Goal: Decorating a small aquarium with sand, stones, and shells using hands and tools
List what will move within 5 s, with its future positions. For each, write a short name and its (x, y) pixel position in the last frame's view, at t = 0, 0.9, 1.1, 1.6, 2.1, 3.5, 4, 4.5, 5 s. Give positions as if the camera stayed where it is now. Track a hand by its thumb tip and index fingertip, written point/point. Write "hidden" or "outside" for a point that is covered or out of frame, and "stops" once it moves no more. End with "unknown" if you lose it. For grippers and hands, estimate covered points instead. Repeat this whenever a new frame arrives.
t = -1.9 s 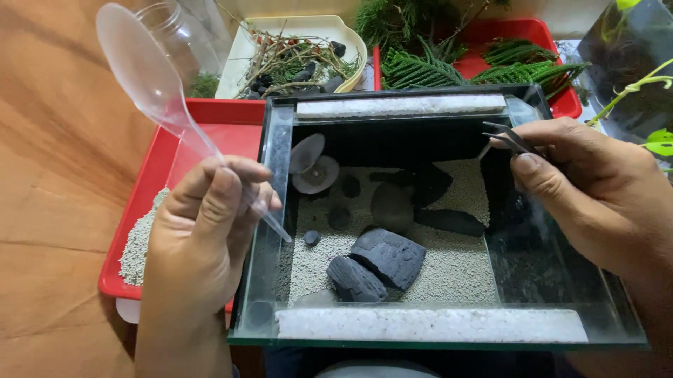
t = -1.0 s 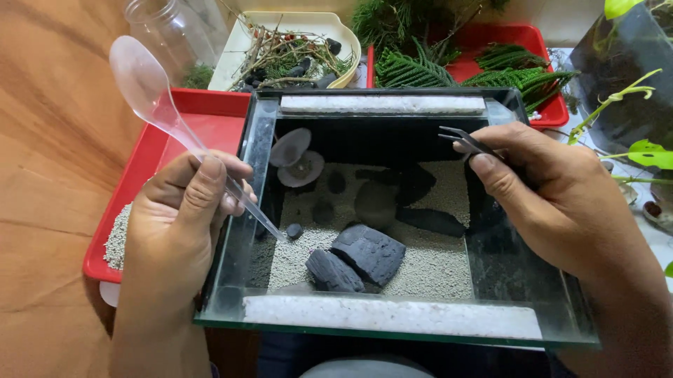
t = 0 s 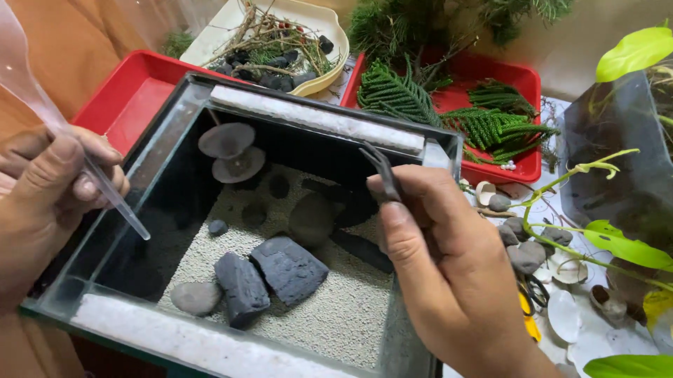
clear plastic spoon: (44, 108) (42, 122) (50, 124) (59, 117) (64, 112) (240, 126) (317, 167) (309, 178) (310, 197)
metal tweezers: (389, 184) (394, 202) (403, 206) (451, 195) (432, 192) (416, 198) (403, 199) (544, 220) (605, 253)
left hand: (70, 141)/(111, 161) (84, 168)/(120, 182) (85, 168)/(121, 183) (99, 161)/(129, 177) (106, 158)/(139, 181) (238, 180)/(217, 205) (304, 207)/(283, 217) (299, 212)/(265, 222) (297, 226)/(256, 233)
right hand: (389, 212)/(373, 186) (391, 227)/(386, 182) (397, 229)/(392, 185) (449, 192)/(436, 165) (423, 191)/(416, 169) (426, 174)/(405, 158) (403, 163)/(383, 157) (517, 185)/(480, 170) (560, 247)/(536, 239)

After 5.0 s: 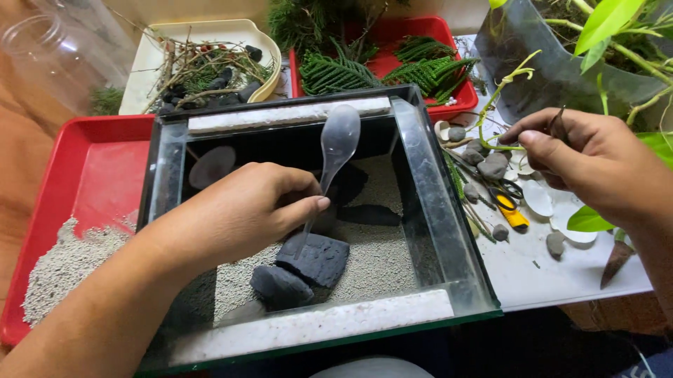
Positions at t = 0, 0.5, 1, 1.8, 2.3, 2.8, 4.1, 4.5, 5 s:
clear plastic spoon: (327, 176) (319, 174) (313, 178) (310, 151) (320, 138) (300, 132) (302, 69) (295, 81) (257, 57)
metal tweezers: (555, 128) hidden hidden hidden (566, 180) hidden hidden (473, 100) (556, 113)
white scallop shell, smooth-edged: (538, 198) (538, 198) (540, 196) (543, 174) (512, 188) (571, 211) (459, 140) (398, 137) (499, 116)
white scallop shell, chipped: (573, 223) (573, 223) (573, 223) (573, 223) (573, 223) (573, 223) (409, 170) (337, 158) (314, 141)
left hand: (325, 205)/(295, 225) (320, 207)/(308, 225) (316, 213)/(308, 231) (313, 189)/(311, 213) (305, 170)/(310, 202) (293, 167)/(281, 196) (334, 145)/(305, 145) (325, 153)/(285, 149) (298, 143)/(266, 136)
right hand: (524, 138)/(504, 141) (519, 151)/(505, 152) (541, 204)/(538, 172) (560, 168)/(558, 165) (527, 188)/(524, 174) (580, 206)/(575, 184) (498, 104)/(489, 109) (421, 104)/(413, 108) (509, 132)/(518, 112)

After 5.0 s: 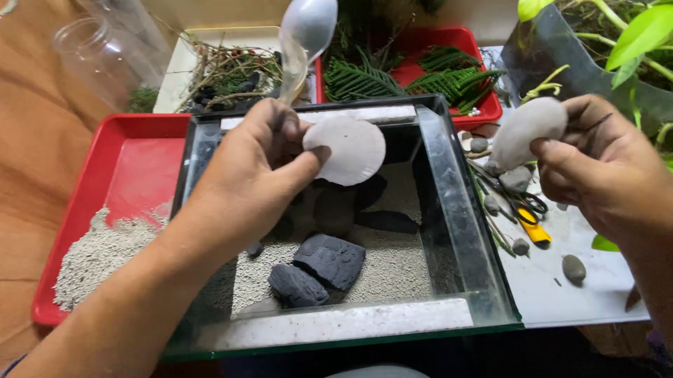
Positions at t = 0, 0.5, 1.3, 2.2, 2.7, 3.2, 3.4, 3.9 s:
clear plastic spoon: (294, 68) (308, 84) (365, 125) (454, 91) (467, 88) (459, 101) (457, 103) (464, 105)
metal tweezers: (589, 131) (513, 158) (370, 209) (517, 78) (507, 79) (500, 80) (492, 76) hidden
white scallop shell, chipped: (345, 150) (354, 165) (346, 230) (384, 224) (403, 203) (396, 196) stops
left hand: (326, 150)/(298, 143) (329, 163)/(310, 152) (347, 204)/(351, 186) (380, 212)/(385, 195) (396, 191)/(383, 194) (378, 185)/(381, 192) (374, 186)/(381, 191) (367, 180)/(377, 173)
right hand: (537, 148)/(548, 129) (477, 205)/(465, 190) (382, 194)/(322, 142) (449, 68)/(428, 62) (466, 71)/(449, 70) (464, 75)/(446, 75) (465, 78)/(447, 77) (467, 80)/(449, 81)

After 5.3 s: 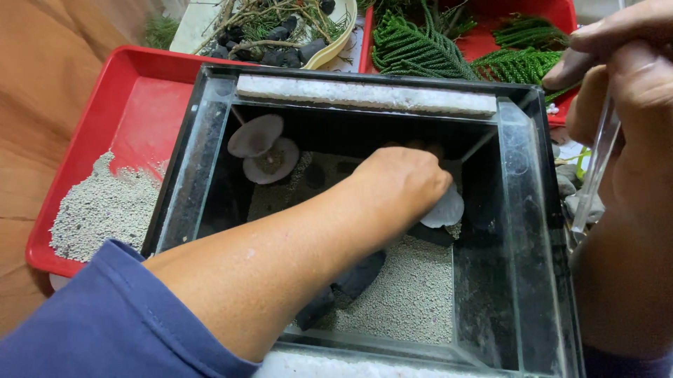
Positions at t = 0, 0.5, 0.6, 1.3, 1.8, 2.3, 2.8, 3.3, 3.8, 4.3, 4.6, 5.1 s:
clear plastic spoon: (608, 124) (611, 126) (610, 125) (612, 126) (606, 119) (656, 14) outside outside outside outside (644, 104) outside
white scallop shell, smooth-edged: hidden hidden hidden hidden hidden hidden hidden hidden hidden (632, 171) (532, 105) (451, 165)
left hand: (427, 187)/(428, 197) (419, 202)/(418, 214) (416, 202)/(417, 213) (416, 184)/(420, 194) (419, 191)/(418, 204) (511, 189)/(480, 173) (361, 269)/(371, 224) (329, 292)/(353, 250) (373, 286)/(383, 250) (423, 228)/(407, 216) (474, 139)/(478, 117) (422, 164)/(423, 161)
right hand: (625, 45)/(587, 38) (635, 50)/(589, 40) (632, 48)/(585, 41) (632, 50)/(586, 37) (628, 49)/(582, 29) (663, 40)/outside outside (644, 253)/outside (502, 261)/(497, 222) (660, 195)/(665, 188) (572, 131)/(586, 126) (602, 88)/(598, 78)

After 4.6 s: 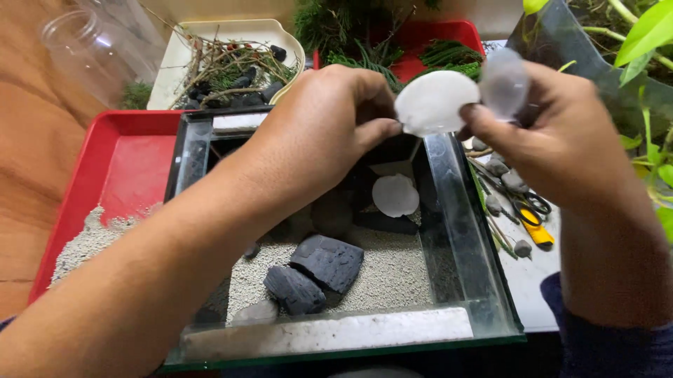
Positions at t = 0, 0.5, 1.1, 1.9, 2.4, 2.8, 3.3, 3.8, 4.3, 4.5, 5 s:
clear plastic spoon: (505, 89) (547, 57) hidden hidden (498, 84) (432, 120) (520, 87) hidden hidden hidden hidden
white scallop shell, smooth-edged: (437, 103) (397, 160) (409, 172) (405, 168) (410, 165) (396, 156) (449, 112) (453, 114) stops
left hand: (397, 132)/(397, 116) (374, 163)/(375, 161) (381, 174)/(383, 171) (375, 174)/(386, 168) (376, 174)/(379, 173) (353, 154)/(371, 159) (339, 184)/(355, 184) (379, 235)/(378, 206) (383, 231)/(380, 204) (392, 233)/(382, 205) (395, 232)/(384, 202)
right hand: (467, 116)/(476, 111) (475, 84)/(474, 77) (538, 57)/(504, 53) (518, 36)/(510, 69) (442, 106)/(443, 88) (421, 131)/(407, 122) (463, 81)/(467, 77) (473, 85)/(474, 78) stops

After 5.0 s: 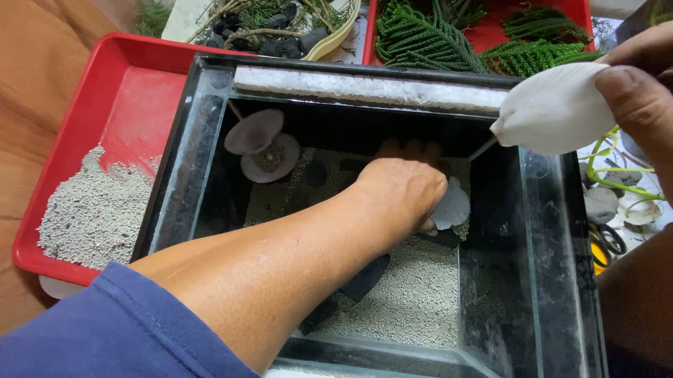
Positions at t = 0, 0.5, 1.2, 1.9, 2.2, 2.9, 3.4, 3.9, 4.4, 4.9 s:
clear plastic spoon: hidden hidden outside (571, 113) (550, 111) (618, 92) (598, 90) (594, 88) (592, 89) (603, 89)
metal tweezers: hidden hidden hidden (611, 129) (591, 125) (649, 113) (629, 110) (623, 109) (623, 110) (635, 111)
white scallop shell, smooth-edged: (556, 108) (559, 106) (553, 108) (510, 141) (496, 142) (458, 167) (461, 160) stops
left hand: (431, 236)/(425, 198) (432, 204)/(428, 196) (426, 201)/(426, 210) (473, 204)/(469, 148) (451, 131)/(453, 135) (422, 172)/(421, 173) (418, 160)/(434, 145) (424, 141)/(441, 125) (422, 162)/(428, 159) (427, 164)/(426, 159)
right hand: (605, 75)/(605, 66) (603, 73)/(602, 64) (597, 70)/(600, 57) (525, 111)/(515, 106) (520, 114)/(507, 105) (543, 84)/(547, 78) (530, 89)/(533, 77) (527, 87)/(529, 76) (525, 88)/(529, 77) (534, 87)/(538, 76)

